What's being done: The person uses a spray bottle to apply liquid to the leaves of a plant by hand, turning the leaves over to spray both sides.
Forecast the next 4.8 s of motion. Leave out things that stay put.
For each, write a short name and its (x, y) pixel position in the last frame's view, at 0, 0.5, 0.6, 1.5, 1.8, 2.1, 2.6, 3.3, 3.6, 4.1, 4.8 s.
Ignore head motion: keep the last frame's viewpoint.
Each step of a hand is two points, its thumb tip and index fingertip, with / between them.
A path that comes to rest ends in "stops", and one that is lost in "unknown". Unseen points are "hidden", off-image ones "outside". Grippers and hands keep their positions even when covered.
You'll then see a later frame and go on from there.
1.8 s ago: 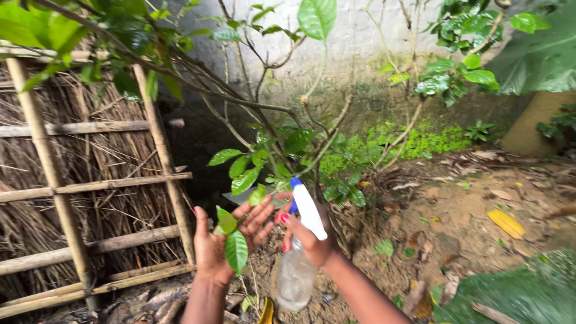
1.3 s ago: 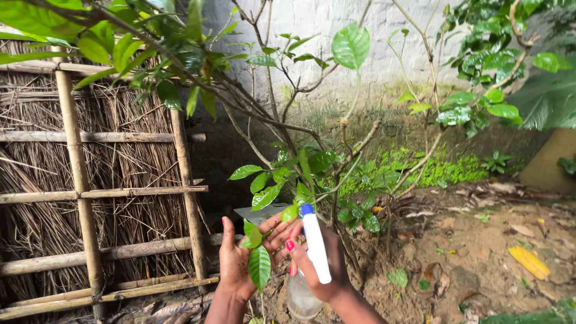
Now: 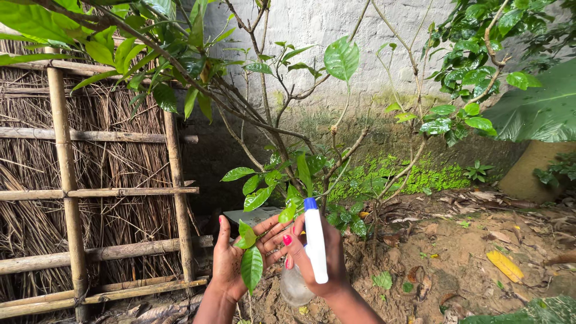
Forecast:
clear spray bottle with white and blue trigger head: (310, 255) (307, 257) (308, 258) (310, 258) (304, 261) (301, 262) (304, 258) (301, 262) stops
right hand: (286, 238)/(295, 234) (290, 237)/(293, 224) (291, 236)/(293, 224) (299, 233)/(304, 211) (287, 245)/(299, 217) (291, 245)/(301, 224) (293, 239)/(305, 227) (295, 239)/(299, 223) (290, 239)/(298, 223) (291, 235)/(303, 224) (292, 233)/(301, 221)

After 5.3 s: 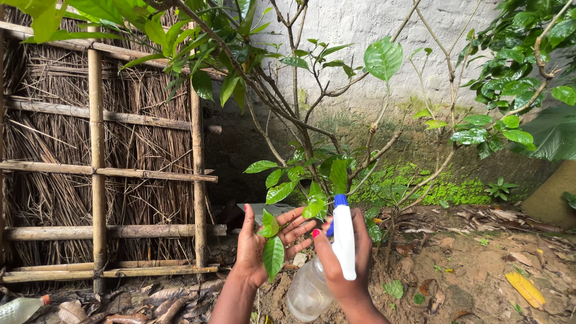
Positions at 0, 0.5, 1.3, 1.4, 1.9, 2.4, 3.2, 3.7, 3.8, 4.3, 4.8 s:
clear spray bottle with white and blue trigger head: (328, 257) (327, 258) (325, 259) (327, 257) (324, 259) (323, 262) (321, 262) (318, 267) (318, 267) (311, 272) (309, 274)
left hand: (242, 204)/(302, 209) (241, 203)/(302, 207) (242, 203)/(302, 208) (242, 203)/(302, 208) (242, 203)/(301, 208) (232, 200)/(293, 202) (230, 199)/(291, 201) (232, 200)/(295, 202) stops
right hand: (318, 234)/(329, 225) (319, 234)/(329, 224) (319, 233)/(327, 225) (323, 230)/(331, 222) (318, 232)/(329, 223) (316, 232)/(323, 224) (314, 234)/(321, 228) (311, 239)/(318, 230) (309, 241)/(316, 226) (302, 249)/(308, 238) (298, 250)/(303, 238)

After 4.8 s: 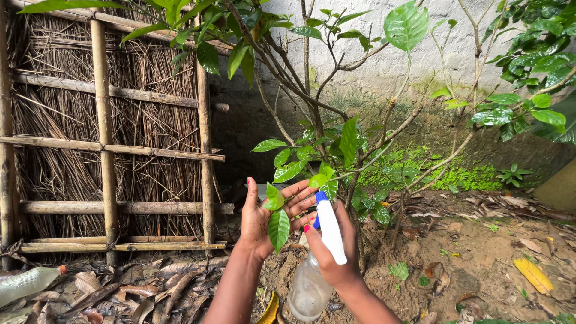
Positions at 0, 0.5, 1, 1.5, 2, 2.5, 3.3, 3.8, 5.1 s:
plant branch with glossy green leaves: (277, 212) (278, 213) (277, 211) (277, 212) (277, 211) (277, 212) (280, 218) (283, 217) (284, 195)
left hand: (244, 177)/(307, 182) (246, 177)/(308, 182) (245, 176)/(308, 182) (245, 176)/(308, 181) (244, 175)/(308, 181) (245, 176)/(309, 181) (250, 181)/(313, 188) (287, 198)/(318, 193) (243, 176)/(303, 178)
right hand: (308, 230)/(314, 218) (306, 230)/(312, 212) (313, 224)/(321, 212) (317, 221)/(325, 213) (321, 218)/(327, 205) (322, 219)/(328, 203) (317, 227)/(321, 215) (319, 225)/(322, 207) (304, 236)/(306, 225)

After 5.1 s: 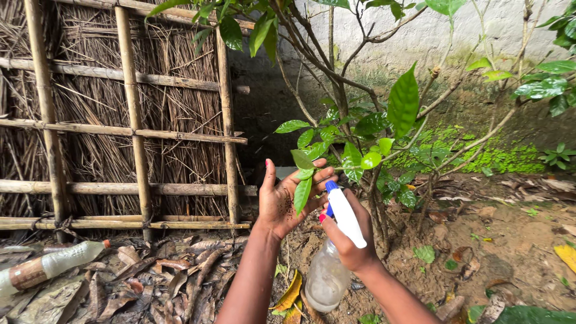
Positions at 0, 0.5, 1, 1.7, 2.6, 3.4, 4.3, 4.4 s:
clear spray bottle with white and blue trigger head: (335, 244) (331, 247) (326, 251) (298, 229) (342, 252) (339, 253) stops
plant branch with glossy green leaves: (304, 177) (308, 181) (309, 172) (293, 158) (307, 178) stops
right hand: (324, 218)/(327, 207) (315, 226)/(321, 212) (315, 228)/(316, 199) (287, 202)/(291, 177) (326, 222)/(324, 206) (323, 223)/(322, 207) (317, 226)/(319, 217) (318, 225)/(318, 215)

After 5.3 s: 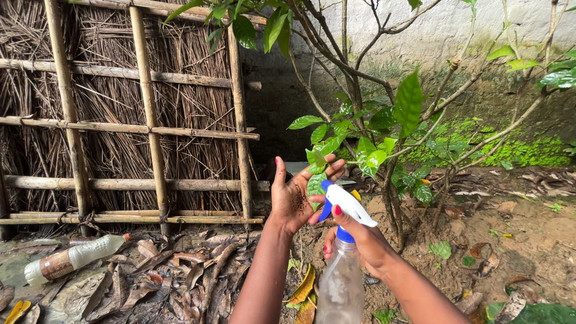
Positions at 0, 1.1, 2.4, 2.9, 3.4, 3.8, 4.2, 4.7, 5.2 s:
clear spray bottle with white and blue trigger head: (344, 250) (349, 221) (356, 233) (349, 243) (346, 234) (352, 245) stops
right hand: (338, 208)/(314, 200) (350, 219)/(354, 175) (344, 220)/(340, 185) (332, 235)/(329, 212) (336, 218)/(332, 200) (335, 220)/(329, 213) (334, 223)/(333, 220) (332, 222)/(329, 215) (332, 225)/(332, 222)

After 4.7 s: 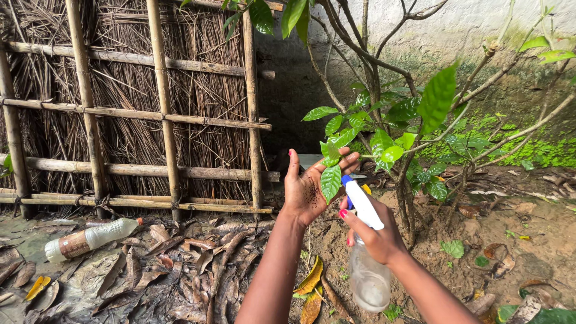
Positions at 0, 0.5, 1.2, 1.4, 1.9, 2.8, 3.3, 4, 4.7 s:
right hand: (345, 214)/(342, 207) (345, 217)/(344, 214) (353, 206)/(351, 197) (344, 214)/(345, 212) (343, 219)/(344, 218) (345, 218)/(346, 216) (344, 220)/(346, 218) (337, 226)/(340, 224) (333, 229)/(339, 229)

